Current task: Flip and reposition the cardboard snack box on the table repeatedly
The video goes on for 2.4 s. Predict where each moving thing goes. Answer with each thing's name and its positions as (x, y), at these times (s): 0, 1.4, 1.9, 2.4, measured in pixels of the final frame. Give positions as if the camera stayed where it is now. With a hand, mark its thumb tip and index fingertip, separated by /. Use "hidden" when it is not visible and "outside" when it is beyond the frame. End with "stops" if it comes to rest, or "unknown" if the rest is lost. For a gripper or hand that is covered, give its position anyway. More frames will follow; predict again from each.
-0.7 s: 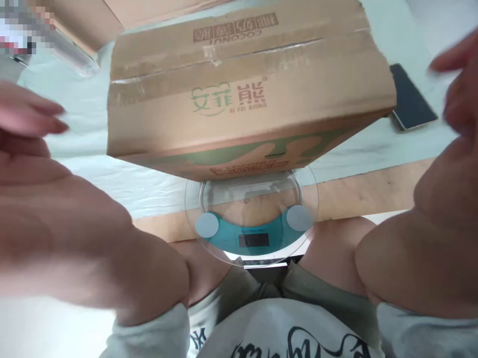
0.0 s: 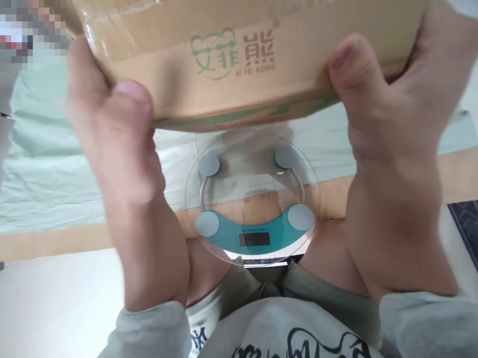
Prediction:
brown cardboard coconut snack box: (243, 55) (231, 56) (231, 56) (228, 65)
right hand: (334, 44)/(327, 51) (315, 73)/(307, 60) (238, 159)/(279, 188) (291, 103)/(309, 35)

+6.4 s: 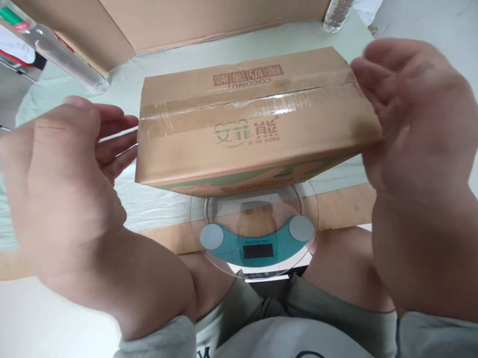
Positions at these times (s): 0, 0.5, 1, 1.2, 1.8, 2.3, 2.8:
brown cardboard coconut snack box: (250, 121) (244, 121) (227, 74) (231, 72) (229, 71) (229, 69) (231, 73)

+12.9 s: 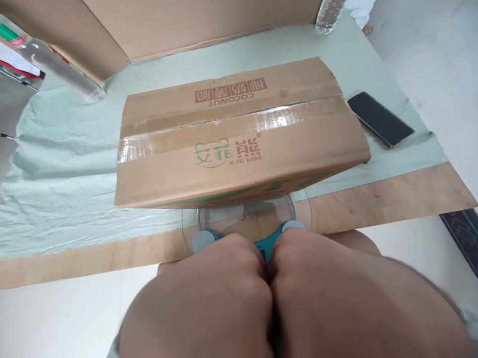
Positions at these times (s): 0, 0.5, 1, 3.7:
brown cardboard coconut snack box: (239, 134) (239, 134) (233, 91) (232, 84)

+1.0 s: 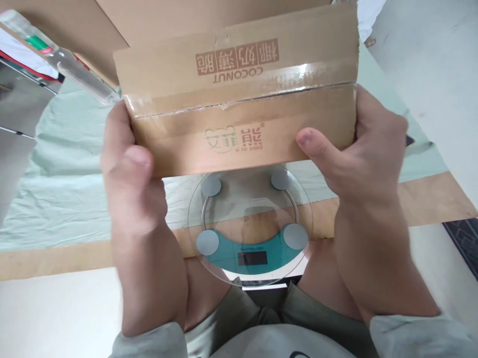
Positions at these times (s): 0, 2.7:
left hand: (132, 142)/(159, 93) (186, 136)/(181, 106)
right hand: (295, 129)/(309, 103) (281, 134)/(302, 80)

